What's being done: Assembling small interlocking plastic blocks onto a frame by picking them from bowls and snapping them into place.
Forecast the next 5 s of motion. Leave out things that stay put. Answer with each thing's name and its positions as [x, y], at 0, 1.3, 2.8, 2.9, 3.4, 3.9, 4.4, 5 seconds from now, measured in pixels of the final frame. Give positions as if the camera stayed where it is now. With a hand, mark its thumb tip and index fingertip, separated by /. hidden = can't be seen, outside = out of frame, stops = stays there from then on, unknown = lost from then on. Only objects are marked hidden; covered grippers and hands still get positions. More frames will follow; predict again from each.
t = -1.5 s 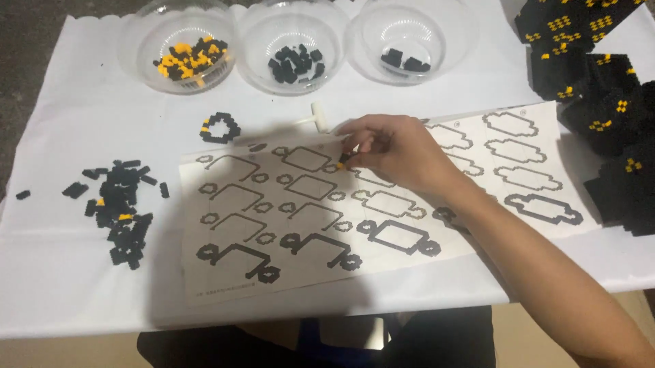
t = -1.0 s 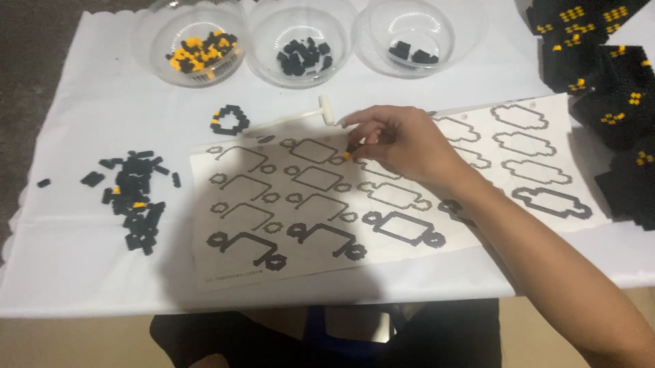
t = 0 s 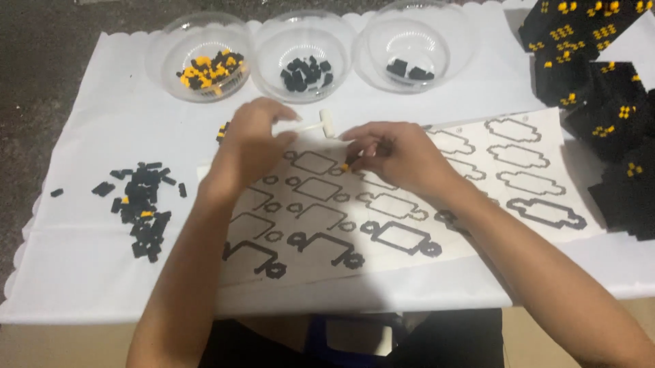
small white plastic mallet: [314, 126] [340, 156] [336, 161] [341, 156] [335, 160] [338, 157] [333, 146] [340, 161]
partial black and yellow block assembly: [349, 163] [350, 172] stops
left hand: [295, 129]/[292, 113] [323, 159]/[328, 158] [321, 162]/[324, 157] [328, 163]/[329, 157] [326, 160]/[323, 152] [329, 166]/[329, 156] [325, 150]/[329, 141] [331, 153]/[334, 151]
right hand: [353, 169]/[340, 142] [363, 172]/[342, 147] [363, 172]/[343, 149] [362, 172]/[341, 149] [360, 174]/[342, 148] [360, 171]/[344, 144] [362, 173]/[342, 131] [369, 170]/[347, 130]

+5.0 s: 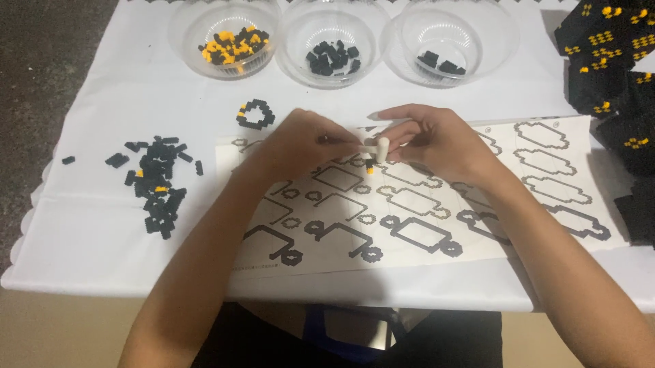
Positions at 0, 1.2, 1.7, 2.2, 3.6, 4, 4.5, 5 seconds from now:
small white plastic mallet: [369, 149] [358, 114] [358, 110] [357, 105] stops
partial black and yellow block assembly: [372, 165] [369, 140] [382, 115] [387, 114] [391, 107] stops
left hand: [358, 141]/[361, 139] [346, 113]/[356, 105] [367, 127]/[372, 105] [372, 131]/[368, 109] [137, 139]/[155, 129] [149, 138]/[165, 129] [161, 134]/[180, 124] [238, 80]/[223, 48]
right hand: [395, 162]/[375, 118] [396, 151]/[388, 110] [403, 113]/[405, 85] [389, 124]/[386, 105] [395, 112]/[390, 99] stops

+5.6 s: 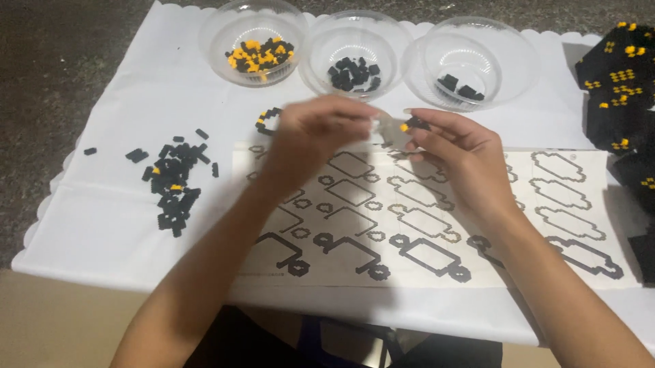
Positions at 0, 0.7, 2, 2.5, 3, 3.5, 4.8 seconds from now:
partial black and yellow block assembly: [412, 125] [406, 132] [401, 136] [401, 136] [401, 135] [400, 137] [386, 177]
small black block: [372, 123] [392, 132] [390, 135] [390, 135] [390, 135] [389, 136] [377, 183]
left hand: [365, 124]/[372, 116] [387, 142]/[392, 133] [388, 141]/[384, 131] [387, 142]/[382, 134] [388, 141]/[379, 134] [388, 141]/[377, 134] [363, 134]/[356, 121]
right hand: [416, 137]/[412, 114] [412, 141]/[407, 129] [408, 144]/[404, 132] [408, 146]/[405, 132] [407, 145]/[405, 133] [406, 148]/[403, 133] [395, 177]/[385, 165]

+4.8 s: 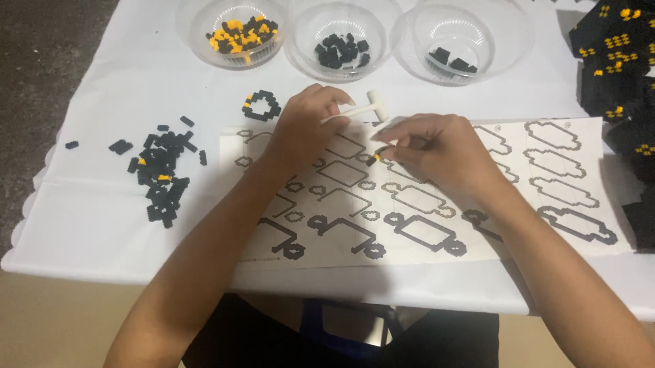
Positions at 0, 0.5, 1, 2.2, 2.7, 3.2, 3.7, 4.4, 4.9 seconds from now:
small white plastic mallet: [361, 109] [362, 112] [368, 121] [379, 131] [394, 130] [383, 124] [387, 124] [381, 144] [379, 146]
small black block: [370, 162] [380, 170] stops
left hand: [354, 112]/[347, 99] [338, 106]/[344, 107] [347, 116]/[350, 116] [360, 133]/[360, 132] [372, 131]/[373, 135] [370, 122]/[369, 124] [368, 126]/[368, 130] [360, 144]/[357, 141] [362, 146]/[359, 143]
right hand: [388, 155]/[377, 143] [403, 162]/[383, 132] [408, 157]/[387, 130] [403, 158]/[385, 132] [403, 159]/[384, 119] stops

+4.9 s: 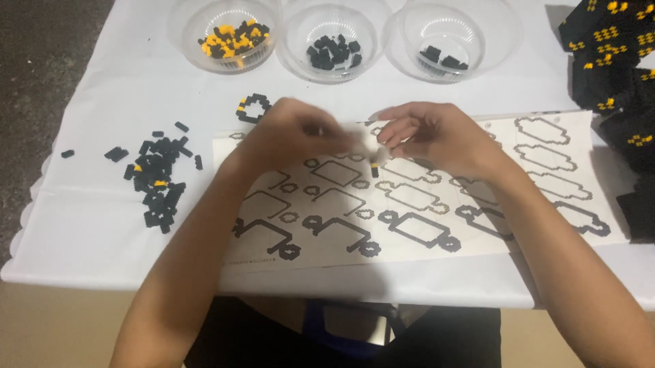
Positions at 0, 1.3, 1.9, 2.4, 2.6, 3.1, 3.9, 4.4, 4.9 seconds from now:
small white plastic mallet: [368, 145] [355, 112] [352, 118] stops
partial black and yellow block assembly: [376, 165] [376, 159] [378, 162] [375, 162] [372, 163] [365, 161] stops
black and yellow block ring: [254, 108] [254, 108] [254, 108] [254, 108] [242, 111] [237, 94] [242, 100] [237, 101] [243, 102]
small black block: [375, 173] [372, 174] [371, 175] [367, 176] [364, 177] stops
left hand: [352, 146]/[348, 143] [348, 110]/[345, 111] [261, 116]/[253, 83] [243, 125]/[253, 90] [239, 116]/[242, 85] [235, 101]/[231, 72] [238, 107]/[236, 83] [226, 99]/[234, 79] [215, 100]/[234, 81]
right hand: [398, 156]/[378, 120] [395, 157]/[380, 110] [378, 182]/[360, 134] [381, 174]/[361, 131] [381, 168]/[361, 133] [381, 164]/[361, 129] [377, 160]/[361, 131] stops

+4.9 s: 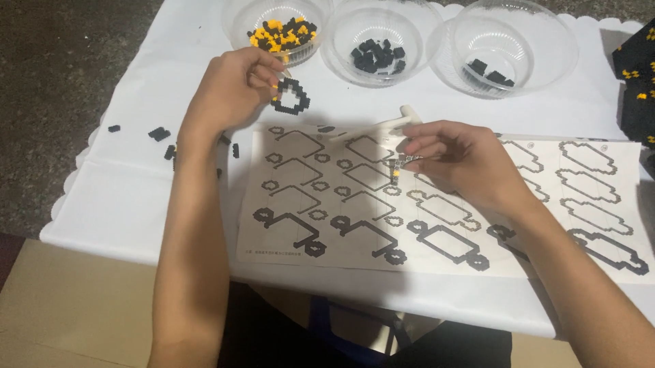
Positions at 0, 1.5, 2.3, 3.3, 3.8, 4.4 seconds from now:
partial black and yellow block assembly: [399, 165] [400, 164] [399, 165] [399, 164] [407, 158] [448, 122]
small black block: [394, 181] [392, 179] [393, 179] [393, 179] [402, 174] [432, 130]
left hand: [261, 92]/[281, 75] [252, 96]/[275, 86] [201, 118]/[227, 104] [204, 124]/[221, 112] [220, 114]/[240, 112] [269, 52]/[278, 45]
right hand: [414, 168]/[402, 138] [414, 167]/[402, 138] [415, 166]/[403, 137] [419, 164]/[405, 136] [416, 161]/[407, 133] [455, 128]/[447, 98]

